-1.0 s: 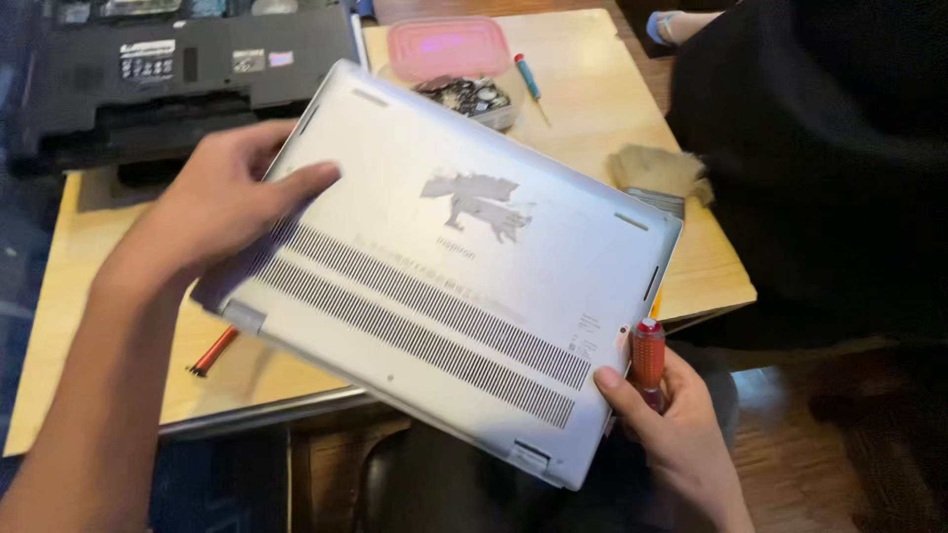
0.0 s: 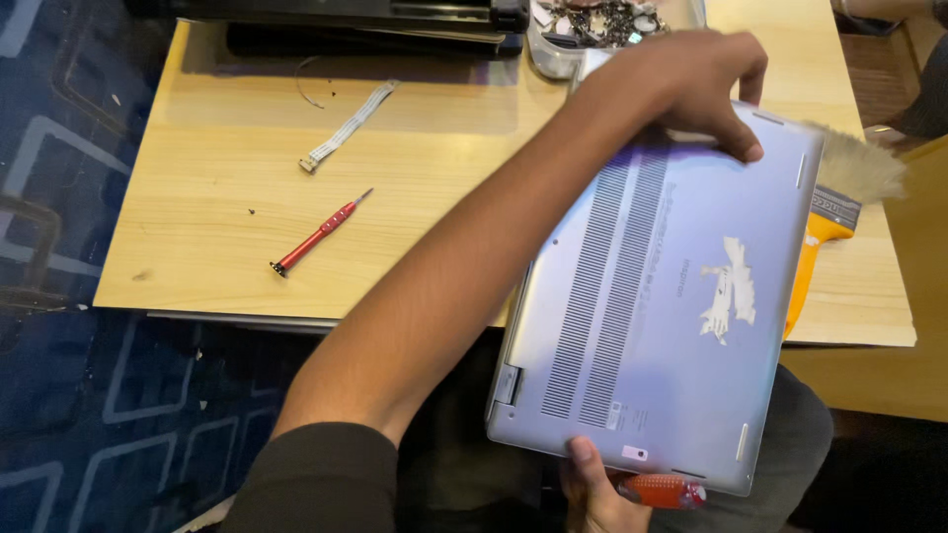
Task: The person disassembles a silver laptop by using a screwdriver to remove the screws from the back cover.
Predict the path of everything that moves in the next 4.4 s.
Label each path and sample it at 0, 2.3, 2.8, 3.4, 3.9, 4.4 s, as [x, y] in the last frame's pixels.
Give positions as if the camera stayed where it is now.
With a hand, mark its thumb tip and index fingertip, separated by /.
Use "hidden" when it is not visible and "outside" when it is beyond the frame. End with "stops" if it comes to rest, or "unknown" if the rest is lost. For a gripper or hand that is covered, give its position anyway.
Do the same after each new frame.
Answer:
silver laptop: [659, 281] [621, 287] [616, 285] [609, 282] [594, 253] [574, 198]
large red screwdriver with dotted grip: [652, 490] [658, 422] [652, 426] [643, 431] [563, 408] [762, 407]
left hand: [753, 162]/[742, 102] [332, 77]/[339, 72] [342, 77]/[339, 70] [391, 53]/[358, 54] [435, 246]/[424, 211] [453, 328]/[479, 267]
right hand: [576, 437]/[634, 416] [625, 431]/[625, 420] unknown

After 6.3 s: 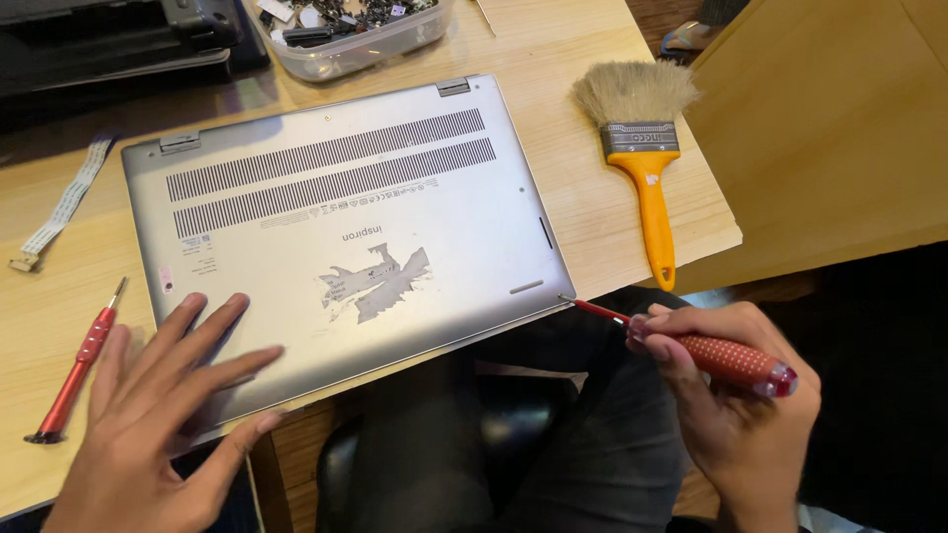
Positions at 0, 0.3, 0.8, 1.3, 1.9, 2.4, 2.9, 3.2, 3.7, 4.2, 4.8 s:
silver laptop: [348, 252] [348, 252] [348, 252] [345, 262] [351, 255] [351, 255] [351, 255] [336, 239] [336, 255] [328, 254] [307, 265]
large red screwdriver with dotted grip: [684, 345] [685, 346] [657, 297] [634, 298] [631, 279] [653, 296] [650, 321] [639, 287] [654, 221] [590, 262] [323, 411]
left hand: [279, 428]/[276, 348] [661, 377]/[730, 290] [697, 369]/[749, 245] [509, 301]/[518, 227] [691, 338]/[662, 263] [715, 346]/[759, 263] [719, 362]/[756, 305] [506, 197]/[519, 131] [381, 275]/[353, 192] [249, 391]/[187, 290] [252, 470]/[164, 384]
right hand: [656, 333]/[656, 334] [646, 346]/[648, 331] [631, 326]/[638, 283] [594, 313]/[613, 294] [619, 305]/[634, 281] [622, 319]/[621, 294] [631, 334]/[642, 342] [601, 290]/[613, 271] [642, 211]/[663, 191] [573, 243]/[604, 209] [317, 406]/[304, 385]

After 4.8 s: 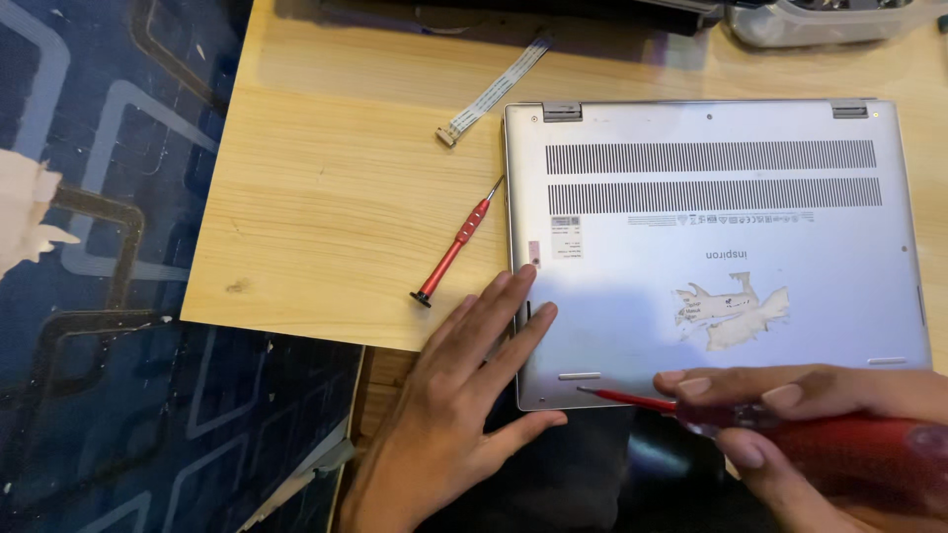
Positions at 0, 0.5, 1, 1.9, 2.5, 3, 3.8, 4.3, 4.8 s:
silver laptop: [714, 255] [698, 282] [705, 290] [713, 290] stops
large red screwdriver with dotted grip: [770, 432] outside outside outside outside outside outside outside outside
left hand: [564, 417]/[555, 309] [504, 406]/[525, 320] [606, 368]/[623, 291] outside outside outside outside outside outside
right hand: [739, 416]/[762, 397] outside outside outside outside outside outside outside outside

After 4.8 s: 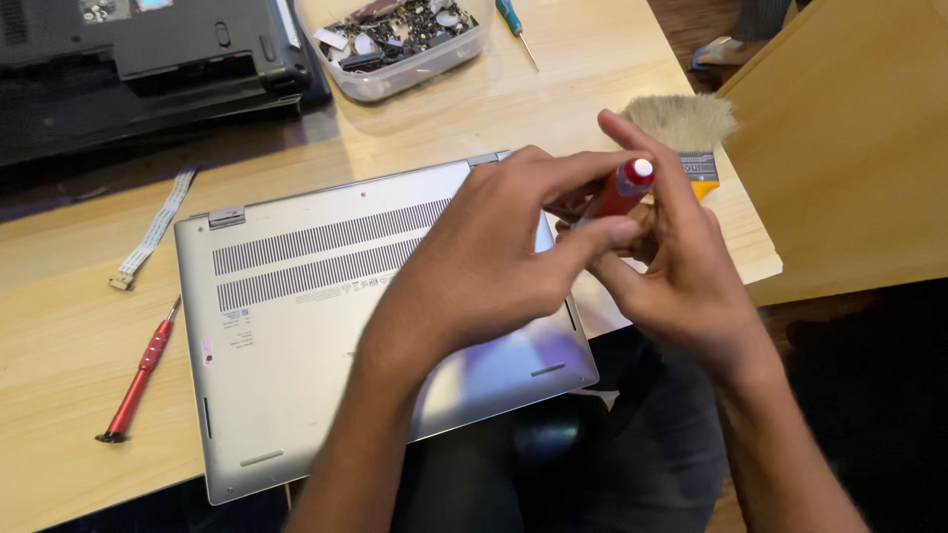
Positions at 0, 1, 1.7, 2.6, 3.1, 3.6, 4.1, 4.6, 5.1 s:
large red screwdriver with dotted grip: [610, 203] [629, 197] [589, 189] [622, 205] [646, 215] [591, 349] [576, 396] [606, 404] [683, 266]
left hand: [622, 231]/[647, 195] [622, 206]/[651, 171] [588, 229]/[597, 223] [612, 236]/[632, 234] [403, 287]/[385, 220] [447, 430]/[431, 355] [483, 399]/[502, 395] [450, 402]/[468, 394] [582, 284]/[614, 247]
right hand: [583, 239]/[607, 118] [612, 186]/[614, 111] [592, 193]/[564, 122] [612, 191]/[608, 132] [677, 210]/[667, 184] [699, 329]/[657, 304] [666, 391]/[663, 367] [719, 415]/[704, 384] [726, 242]/[723, 214]

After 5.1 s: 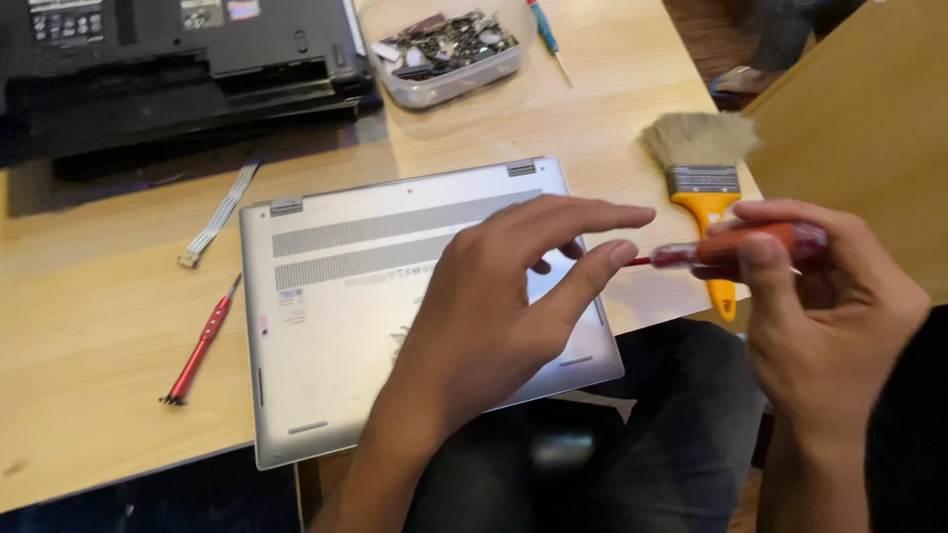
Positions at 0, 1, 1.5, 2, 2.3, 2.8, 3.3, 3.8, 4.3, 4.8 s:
large red screwdriver with dotted grip: [711, 253] [685, 210] [697, 216] [688, 216] [678, 214] [679, 214] [689, 192] [665, 183] [614, 197] [664, 180]
left hand: [628, 249]/[655, 223] [649, 194]/[679, 182] [642, 193]/[675, 185] [636, 195]/[670, 191] [630, 197]/[661, 190] [583, 188]/[609, 179] [689, 198]/[729, 118] [682, 188]/[729, 129] [654, 185]/[634, 165] [672, 187]/[712, 141]
right hand: [753, 229]/[749, 207] [699, 185]/[705, 166] [717, 178]/[727, 166] [707, 185]/[716, 177] [694, 184]/[705, 175] [695, 179]/[704, 175] [673, 196]/[690, 153] [654, 205]/[687, 93] [594, 228]/[676, 126] [637, 235]/[708, 154]

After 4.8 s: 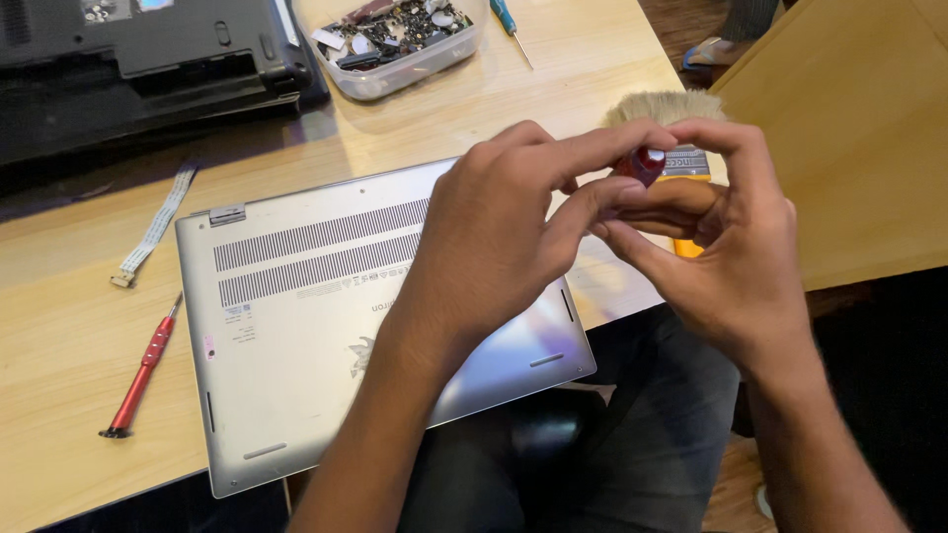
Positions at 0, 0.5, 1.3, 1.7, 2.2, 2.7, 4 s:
silver laptop: [379, 311] [379, 311] [379, 311] [379, 311] [379, 311] [379, 311] [398, 295]
large red screwdriver with dotted grip: [622, 178] [623, 173] [615, 188] [607, 186] [605, 188] [596, 183] [697, 351]
left hand: [629, 186]/[668, 136] [627, 173]/[646, 121] [623, 203]/[678, 108] [613, 192]/[649, 166] [629, 191]/[610, 158] [609, 186]/[618, 146] [533, 386]/[529, 300]
right hand: [599, 235]/[667, 148] [586, 223]/[595, 223] [598, 225]/[648, 250] [577, 239]/[650, 254] [577, 240]/[569, 234] [582, 228]/[585, 234] [677, 335]/[670, 340]

